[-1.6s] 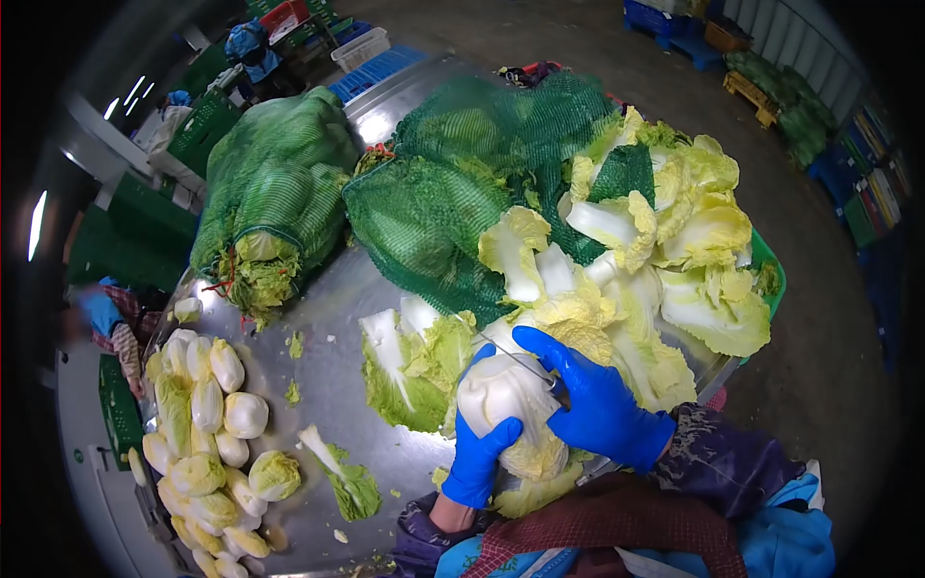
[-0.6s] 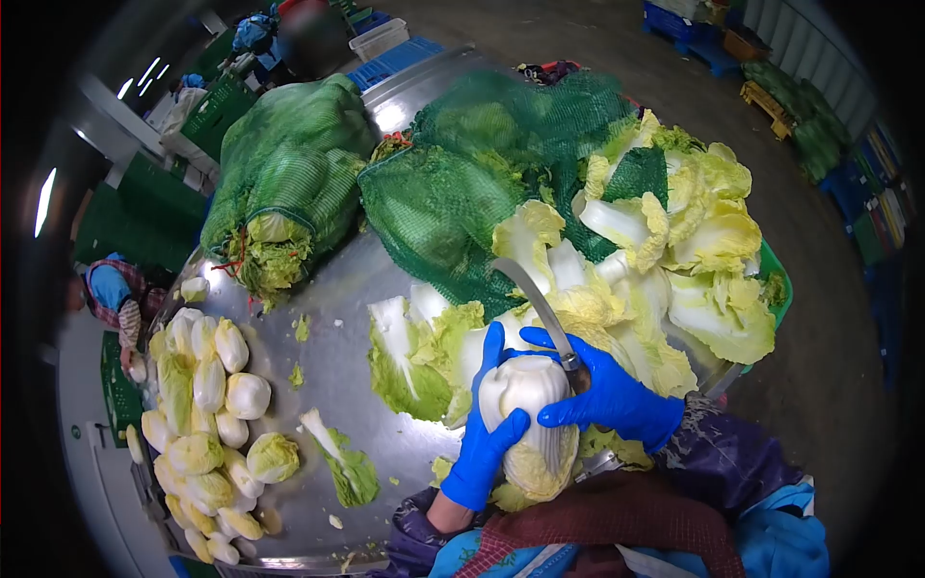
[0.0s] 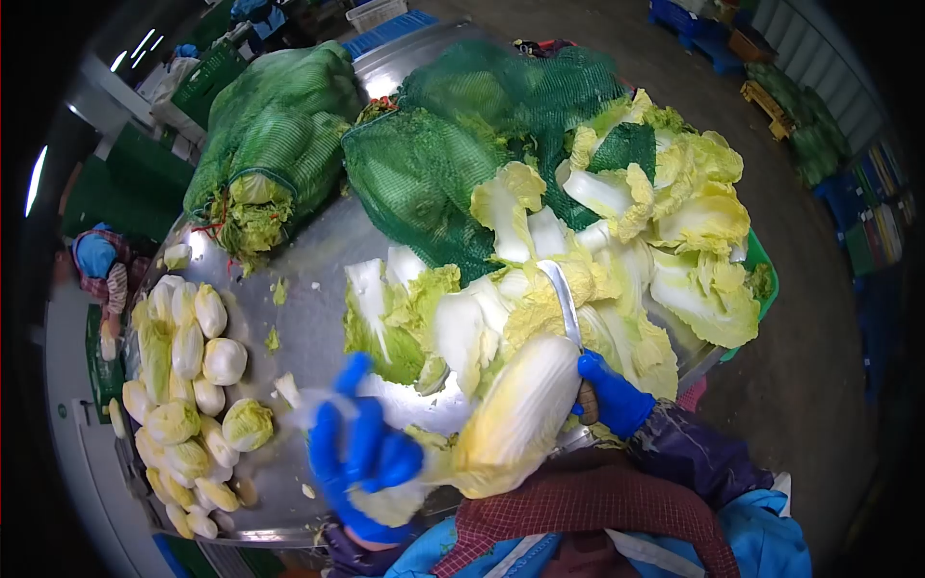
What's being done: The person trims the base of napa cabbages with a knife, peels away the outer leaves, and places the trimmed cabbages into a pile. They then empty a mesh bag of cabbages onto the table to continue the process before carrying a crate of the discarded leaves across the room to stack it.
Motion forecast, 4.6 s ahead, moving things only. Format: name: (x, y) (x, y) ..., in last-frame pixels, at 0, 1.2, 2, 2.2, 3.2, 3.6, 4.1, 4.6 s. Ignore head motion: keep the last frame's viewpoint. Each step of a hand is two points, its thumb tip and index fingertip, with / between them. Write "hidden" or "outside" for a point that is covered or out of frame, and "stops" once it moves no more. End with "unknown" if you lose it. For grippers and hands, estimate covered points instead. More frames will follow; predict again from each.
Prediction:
curved knife: (569, 321) (546, 407) (591, 163) (592, 227) (547, 295) (553, 153) (513, 148) (551, 142)
pale yellow napa cabbage: (517, 413) (411, 340) (395, 412) (279, 368) hidden hidden hidden hidden
green napa cabbage: hidden hidden hidden hidden (456, 111) (456, 111) (463, 139) (482, 140)
opened green mesh bag: (474, 147) (474, 147) (474, 147) (474, 147) (481, 120) (462, 133) stops
left hand: (323, 402)/(376, 348) (349, 316)/(370, 298) (363, 355)/(414, 333) (232, 363)/(255, 329) (521, 181)/(523, 137) (361, 235)/(356, 226) (484, 192)/(450, 183) (546, 276)/(507, 256)
right hand: (571, 363)/(547, 357) (517, 439)/(511, 400) (596, 227)/(598, 207) (602, 277)/(605, 251) (574, 339)/(576, 314) (567, 187)/(569, 194) (498, 163)/(506, 173) (557, 212)/(554, 191)

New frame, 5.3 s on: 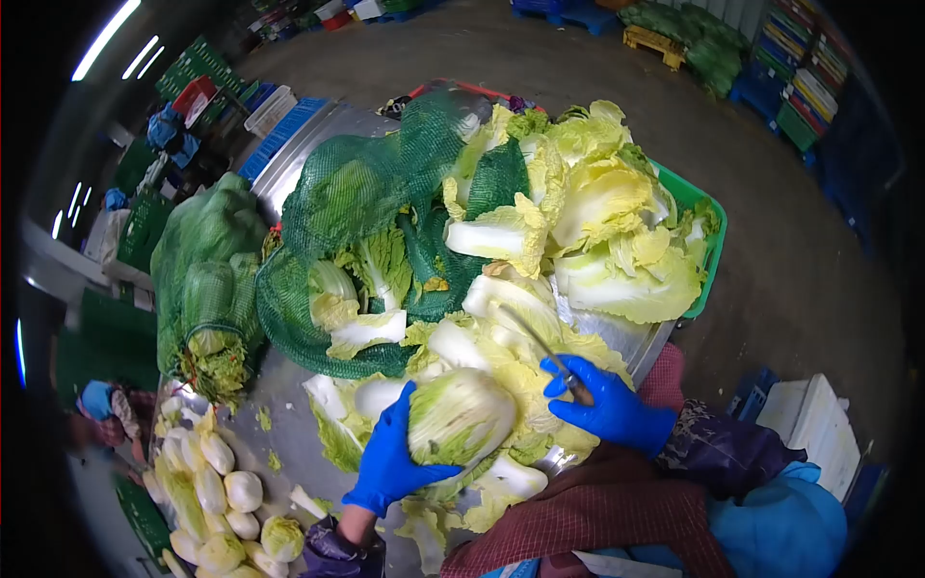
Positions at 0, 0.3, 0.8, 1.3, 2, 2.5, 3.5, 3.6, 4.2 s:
curved knife: (546, 351) (488, 402) (485, 374) (488, 401) (465, 366) (452, 344) (377, 395) (380, 378) (426, 445)
green napa cabbage: (460, 419) (449, 417) (448, 404) (446, 449) (374, 455) (360, 460) (338, 481) (350, 478) (359, 476)
left hand: (459, 470)/(410, 385) (448, 464)/(403, 401) (463, 456)/(410, 392) (474, 486)/(397, 448) (396, 421)/(393, 392) (341, 443)/(316, 409) (348, 466)/(405, 431) (342, 452)/(395, 423) (412, 486)/(376, 431)
right hand: (553, 400)/(545, 366) (526, 435)/(513, 406) (514, 397)/(516, 385) (508, 430)/(487, 398) (478, 438)/(488, 416) (438, 383)/(436, 331) (393, 453)/(403, 395) (399, 452)/(407, 396) (472, 425)/(456, 419)

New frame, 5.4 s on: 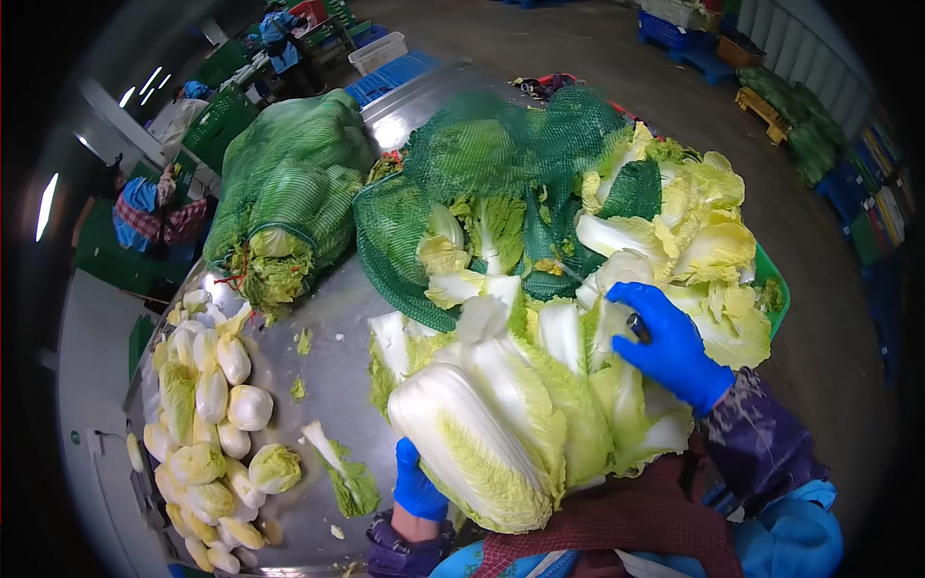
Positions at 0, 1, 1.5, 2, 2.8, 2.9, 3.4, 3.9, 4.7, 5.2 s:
curved knife: (633, 321) (507, 364) (522, 341) (598, 321) (567, 386) (627, 315) (681, 233) (649, 248) (570, 372) (445, 209)
green napa cabbage: (470, 448) (473, 442) (500, 440) (468, 448) (454, 415) (446, 427) (426, 465) (165, 407) hidden hidden
left hand: (415, 440)/(439, 402) (398, 399)/(468, 362) (437, 403)/(482, 387) (445, 396)/(489, 369) (395, 387)/(456, 346) (419, 390)/(467, 362) (371, 419)/(476, 405) (164, 443)/(170, 423) (427, 241)/(391, 217) (397, 251)/(370, 246)
right hand: (612, 344)/(613, 302) (521, 424)/(515, 370) (537, 419)/(524, 365) (587, 352)/(586, 312) (562, 448)/(545, 405) (593, 397)/(582, 369) (673, 281)/(678, 246) (654, 299)/(647, 259) (572, 395)/(570, 374) (443, 240)/(456, 233)

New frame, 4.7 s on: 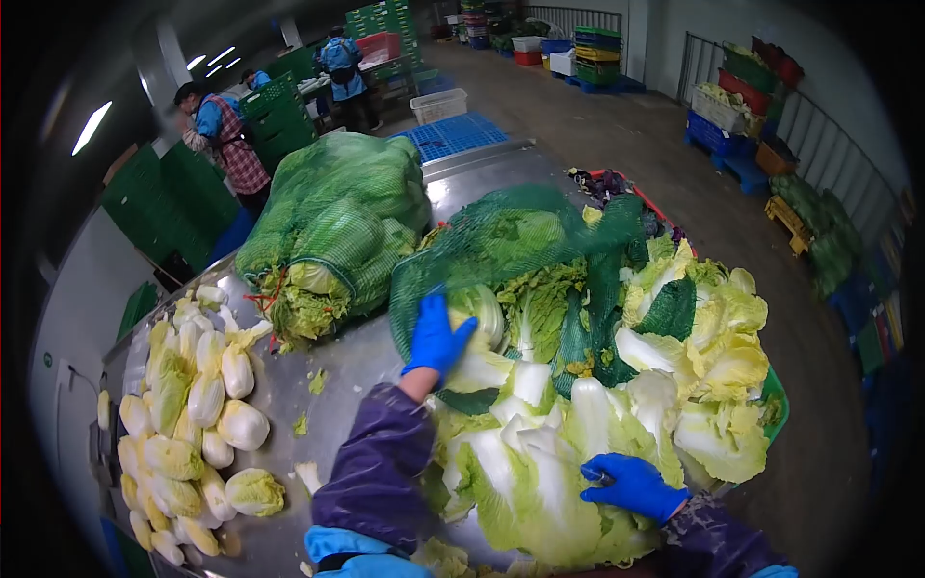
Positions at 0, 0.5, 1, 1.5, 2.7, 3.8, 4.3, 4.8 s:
curved knife: (585, 471) (497, 296) (540, 282) (670, 453) (655, 430) (593, 441) (648, 409) (587, 446)
large green napa cabbage: (470, 318) (461, 318) (496, 336) (582, 466) (594, 495) (588, 475) (541, 509) (555, 511)
opened green mesh bag: (517, 267) (517, 267) (502, 270) stops
left hand: (473, 322)/(442, 290) (439, 324)/(411, 309) (454, 348)/(436, 323) (485, 382)/(461, 330) (553, 550)/(545, 465) (570, 517)/(549, 439) (535, 564)/(484, 514) (546, 557)/(476, 503)
right hand: (584, 492)/(584, 472) (492, 327)/(501, 320) (534, 320)/(554, 341) (657, 491)/(648, 430) (636, 478)/(643, 446) (617, 463)/(621, 451) (646, 468)/(643, 469) (590, 507)/(585, 490)

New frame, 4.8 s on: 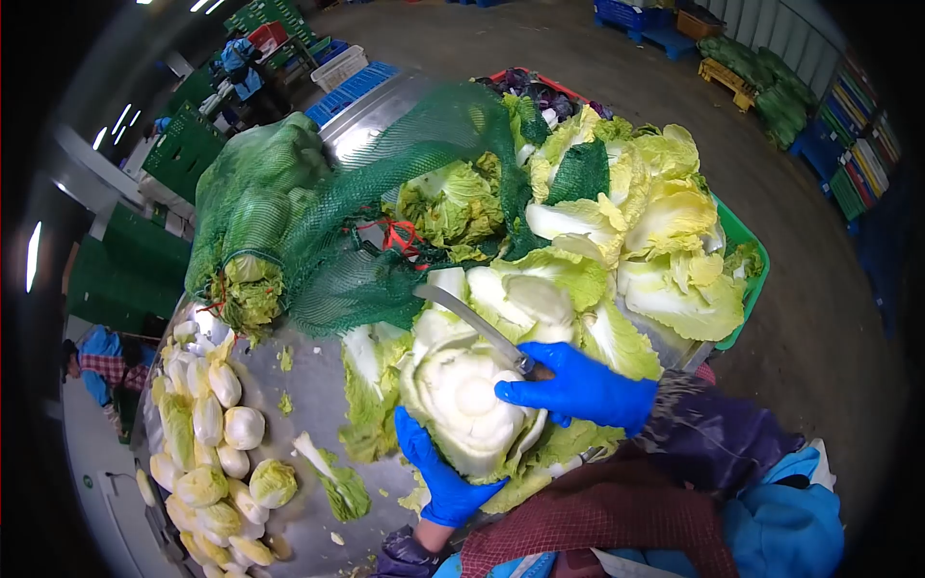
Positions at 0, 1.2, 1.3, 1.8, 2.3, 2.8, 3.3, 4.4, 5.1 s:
curved knife: (484, 328) (403, 329) (389, 317) (572, 200) (457, 332) (522, 409) (500, 461) (530, 349) (496, 355)
large green napa cabbage: (473, 405) (434, 400) (433, 403) (403, 408) (455, 404) (449, 435) (476, 460) (476, 433) (441, 405)
left hand: (508, 460)/(412, 416) (432, 427)/(370, 382) (430, 429)/(371, 390) (356, 448)/(342, 415) (461, 431)/(380, 351) (444, 480)/(424, 387) (463, 501)/(471, 435) (493, 487)/(486, 395) (447, 428)/(390, 371)
right hand: (500, 393)/(509, 377) (412, 355)/(402, 295) (416, 345)/(411, 305) (567, 246)/(585, 224) (486, 414)/(470, 347) (512, 443)/(482, 371) (554, 424)/(516, 385) (550, 401)/(541, 338) (508, 414)/(505, 370)

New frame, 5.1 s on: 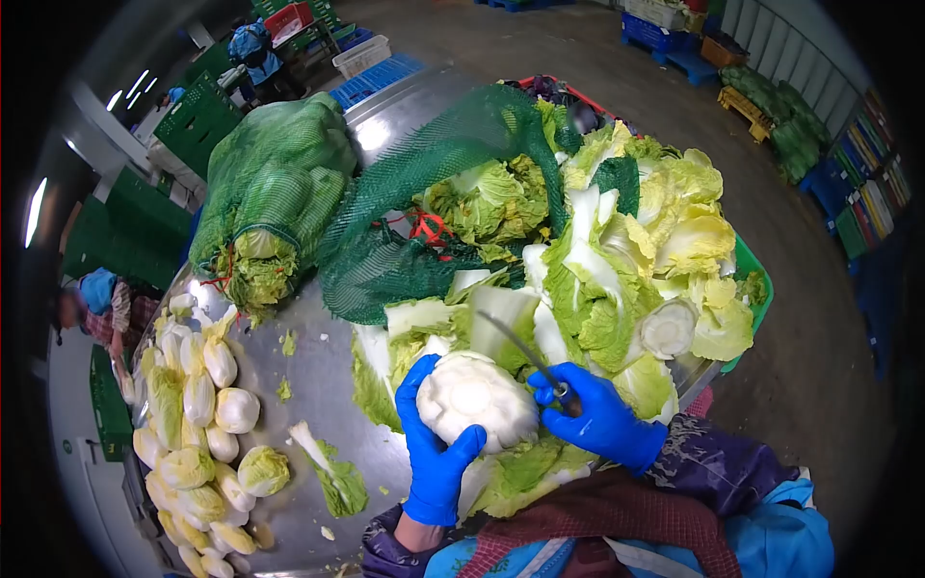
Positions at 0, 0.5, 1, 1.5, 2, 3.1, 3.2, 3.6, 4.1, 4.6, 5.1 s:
curved knife: (532, 357) (570, 281) (473, 345) (446, 339) (503, 372) (489, 336) (504, 322) (535, 310) (513, 329) (521, 306) (583, 283)
large green napa cabbage: (477, 405) (473, 401) (419, 393) (443, 427) (488, 426) (471, 411) (480, 406) (466, 431) (478, 432) (478, 424) (485, 437)
left hand: (487, 429)/(421, 366) (478, 425)/(427, 358) (420, 404)/(389, 382) (384, 441)/(410, 401) (505, 453)/(462, 384) (395, 424)/(431, 386) (415, 418)/(435, 387) (404, 435)/(432, 397) (413, 441)/(448, 396) (443, 402)/(469, 376) (411, 408)/(465, 383)
right hand: (540, 417)/(539, 372) (563, 339)/(559, 314) (477, 388)/(476, 352) (475, 423)/(474, 346) (525, 433)/(513, 357) (513, 403)/(507, 372) (513, 395)/(510, 370) (537, 364)/(547, 335) (530, 409)/(523, 378) (516, 408)/(517, 352) (567, 346)/(583, 277)

